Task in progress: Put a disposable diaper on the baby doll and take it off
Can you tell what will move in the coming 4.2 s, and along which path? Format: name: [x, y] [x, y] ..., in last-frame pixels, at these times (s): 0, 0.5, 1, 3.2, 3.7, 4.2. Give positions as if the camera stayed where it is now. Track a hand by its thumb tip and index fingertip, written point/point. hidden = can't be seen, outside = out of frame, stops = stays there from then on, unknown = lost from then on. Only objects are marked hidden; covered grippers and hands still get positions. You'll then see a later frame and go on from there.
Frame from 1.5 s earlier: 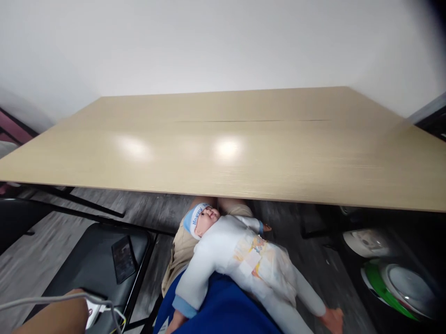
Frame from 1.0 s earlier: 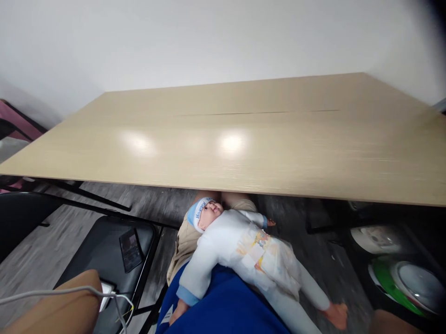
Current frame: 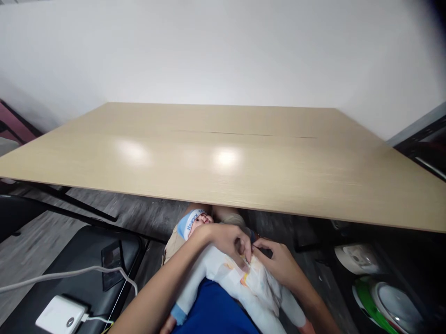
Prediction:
baby doll in white outfit and blue cap: [223, 264] [223, 264] [223, 264] [209, 257] stops
white disposable diaper with orange print: [252, 282] [252, 279] [254, 281] hidden hidden [234, 214]
left hand: [247, 277]/[248, 263] [245, 265]/[249, 260] [255, 274]/[251, 259] [272, 290]/[267, 280] [277, 291]/[265, 283] [275, 299]/[272, 291]
right hand: [252, 246]/[248, 252] [253, 239]/[254, 247] [256, 236]/[249, 231] unknown

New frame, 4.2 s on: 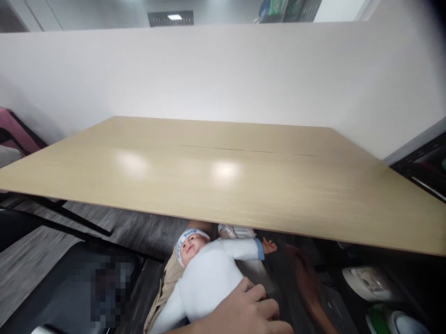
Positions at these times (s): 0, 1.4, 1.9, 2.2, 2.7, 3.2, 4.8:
baby doll in white outfit and blue cap: [216, 286] [232, 304] [255, 221] [249, 207] [242, 173] [239, 152] [236, 145]
white disposable diaper with orange print: [237, 234] hidden hidden hidden hidden hidden [243, 255]
left hand: outside/[282, 327] [178, 293]/[179, 262] [216, 206]/[218, 191] [210, 192]/[206, 179] [213, 163]/[207, 159] [213, 146]/[207, 140] [248, 247]/[242, 252]
right hand: [293, 249]/[281, 248] [267, 254]/[245, 236] [282, 200]/[285, 196] [286, 202]/[283, 194] [270, 167]/[269, 166] [259, 149]/[261, 146] [253, 248]/[254, 248]

